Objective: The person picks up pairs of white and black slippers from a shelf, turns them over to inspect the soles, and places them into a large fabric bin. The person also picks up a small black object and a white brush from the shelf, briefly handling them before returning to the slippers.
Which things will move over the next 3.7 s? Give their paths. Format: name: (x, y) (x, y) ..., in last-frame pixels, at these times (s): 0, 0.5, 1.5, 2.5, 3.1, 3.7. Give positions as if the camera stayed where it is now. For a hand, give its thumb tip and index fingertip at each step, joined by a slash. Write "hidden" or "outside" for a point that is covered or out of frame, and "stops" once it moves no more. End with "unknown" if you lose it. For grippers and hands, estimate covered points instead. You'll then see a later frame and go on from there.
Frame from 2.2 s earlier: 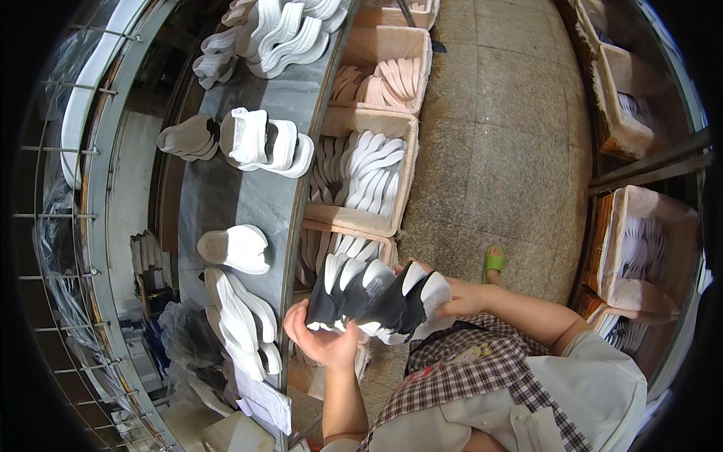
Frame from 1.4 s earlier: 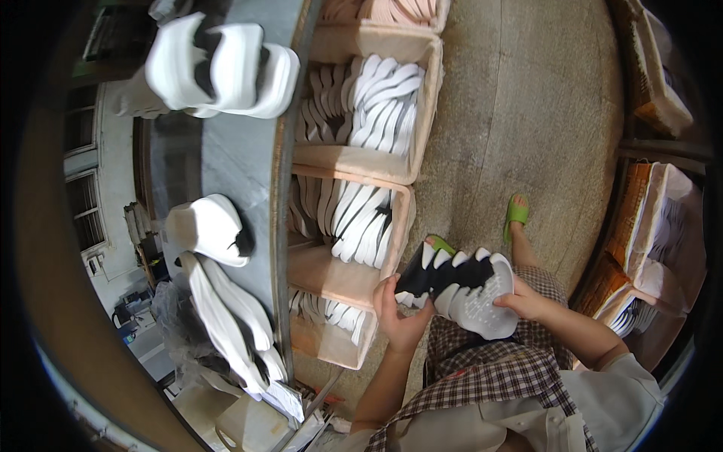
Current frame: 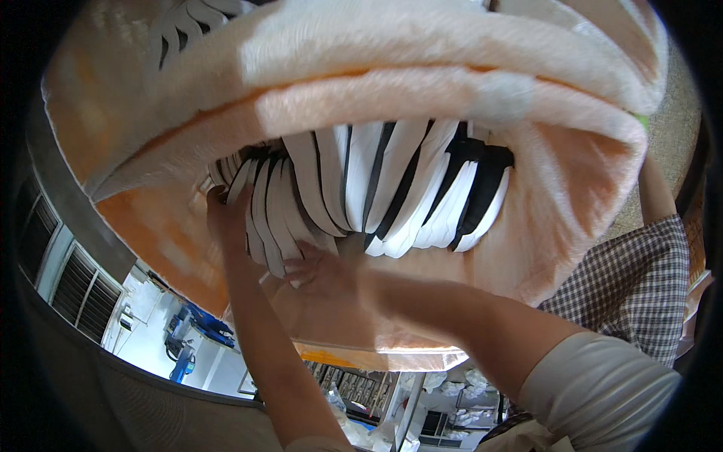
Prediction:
bunch of black-and-white soles: (265, 215) (290, 208) hidden hidden hidden hidden
left hand: (246, 191)/(226, 187) (258, 216)/(245, 209) unknown
right hand: (305, 268)/(288, 260) (357, 288)/(344, 283) unknown

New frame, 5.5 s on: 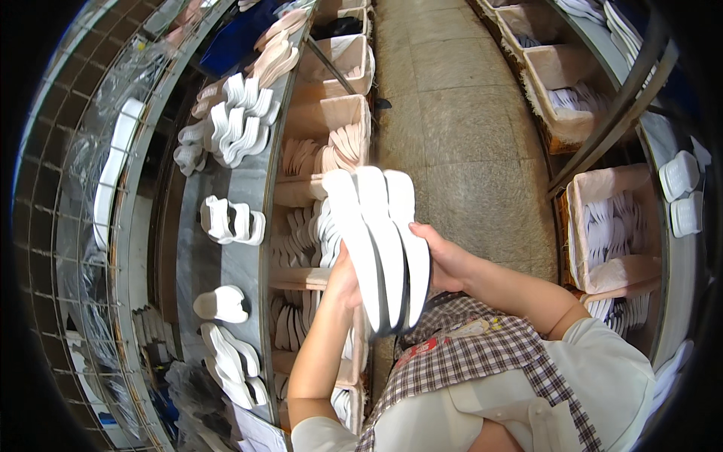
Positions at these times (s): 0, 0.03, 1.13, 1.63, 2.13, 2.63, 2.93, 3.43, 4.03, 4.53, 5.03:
stack of three white soles with black treads: (378, 246) (376, 244) (345, 214) (347, 211) (391, 227) (397, 231) (390, 233) (386, 232) (378, 228) (361, 230) (356, 238)
left hand: (368, 233)/(382, 229) (367, 232)/(382, 227) (337, 204)/(353, 190) (335, 207)/(351, 190) (363, 231)/(385, 214) (347, 241)/(367, 225) (337, 243)/(356, 226) (328, 241)/(352, 221) (322, 247)/(338, 226) (316, 255)/(335, 229) (329, 234)/(349, 218)
right hand: (411, 225)/(389, 240) (409, 224)/(389, 230) (405, 273)/(401, 199) (411, 270)/(405, 198) (443, 198)/(414, 194) (447, 186)/(412, 197) (448, 189)/(409, 196) (445, 192)/(403, 203) (438, 188)/(396, 193) (430, 221)/(394, 195) (439, 261)/(396, 208)

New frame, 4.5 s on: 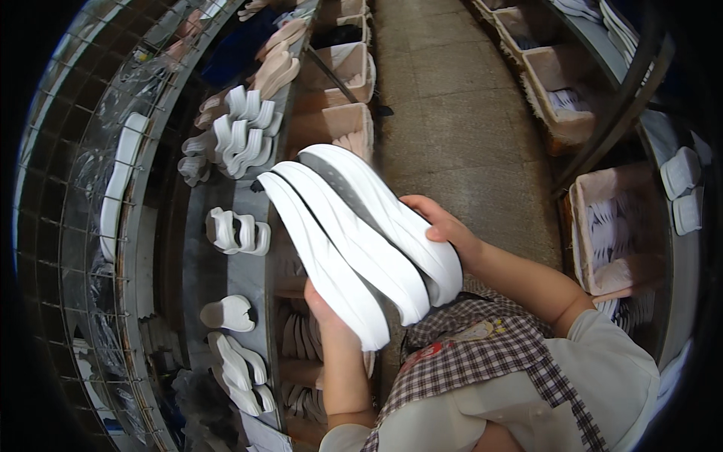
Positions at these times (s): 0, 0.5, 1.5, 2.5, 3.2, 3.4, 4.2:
stack of three white soles with black treads: (359, 240) (355, 248) (358, 241) (358, 261) (349, 254) (350, 262) (471, 315)
stack of two white soles with black treads: (230, 231) (230, 231) (230, 231) (230, 231) (218, 235) (265, 251) (464, 342)
left hand: (317, 264)/(335, 239) (330, 244)/(349, 228) (319, 276)/(334, 237) (339, 257)/(327, 244) (241, 255)/(200, 252) (309, 307)/(247, 324) (408, 352)/(413, 325)
right hand: (424, 231)/(392, 205) (434, 269)/(393, 217) (439, 218)/(402, 210) (388, 241)/(371, 238) (361, 235)/(355, 230) (358, 239)/(351, 235) (439, 310)/(443, 328)

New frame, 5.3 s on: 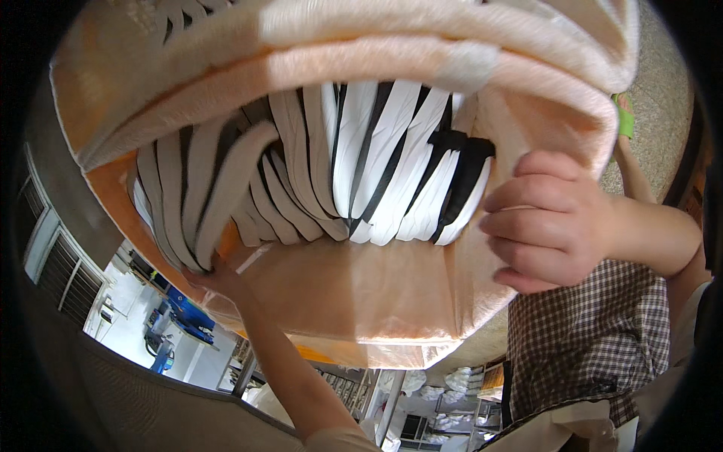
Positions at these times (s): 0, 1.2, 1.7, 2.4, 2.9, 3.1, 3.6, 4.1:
stack of three white soles with black treads: (209, 192) (182, 186) (204, 178) (215, 149) (218, 160) stops
stack of two white soles with black treads: (156, 203) (144, 196) (160, 188) (174, 172) stops
white dimpled sole with black tread: (412, 158) (412, 158) (412, 158) (412, 158) (379, 156) (383, 158) (391, 145) (352, 153)
left hand: (210, 248)/(179, 262) (187, 229)/(151, 252) (217, 211)/(182, 230) (249, 165)/(216, 166) (315, 216)/(303, 203) (287, 193)/(279, 189) (331, 202)/(313, 189) (317, 217)/(305, 218)
right hand: (504, 269)/(513, 241) (224, 169)/(222, 117) (253, 180)/(249, 148) (385, 317)/(377, 298) (576, 336)/(574, 328) (577, 328)/(573, 319) (577, 310)/(576, 303) (570, 305)/(572, 297)

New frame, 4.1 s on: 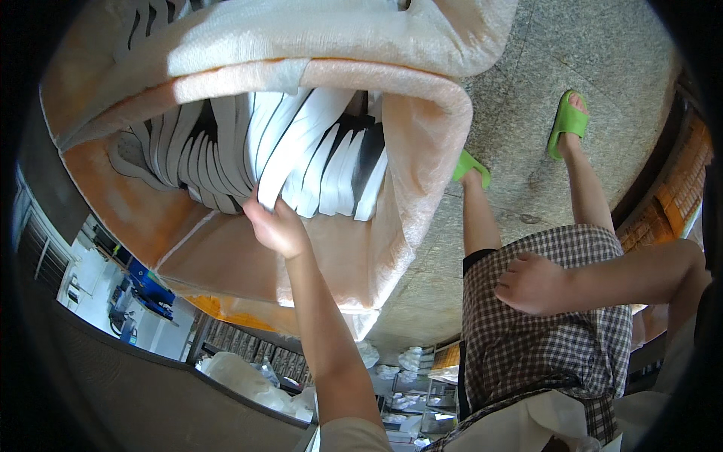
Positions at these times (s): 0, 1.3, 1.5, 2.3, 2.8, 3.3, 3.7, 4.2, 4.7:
single white sole with black tread: hidden (110, 392) (110, 392) hidden (608, 447) (625, 405) (585, 409) (529, 417) (513, 413)
left hand: (272, 197)/(260, 197) outside outside unknown
right hand: (514, 299)/(516, 292) (593, 360)/(604, 340) (598, 383)/(610, 368) unknown

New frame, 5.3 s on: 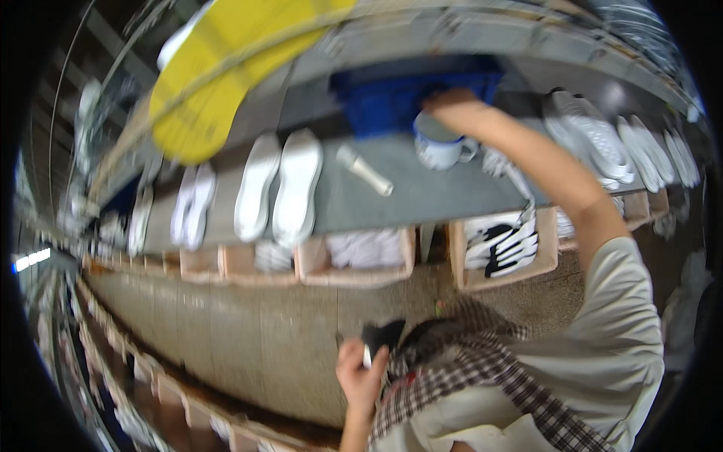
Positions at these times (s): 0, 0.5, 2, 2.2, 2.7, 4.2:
single white sole with black tread: (381, 338) (364, 368) (354, 394) (355, 393) (356, 390) (349, 398)
small dark piece of sandpaper: (409, 220) (351, 372) (336, 407) (338, 407) (344, 404) (328, 413)
left hand: (385, 351)/(373, 348) (361, 391)/(346, 376) (353, 416)/(342, 409) (351, 415)/(340, 408) (353, 413)/(342, 405) (341, 423)/(327, 409)
right hand: (433, 113)/(428, 107) (350, 380)/(345, 362) (330, 414)/(341, 400) (332, 415)/(342, 401) (334, 412)/(343, 400) (321, 422)/(332, 409)

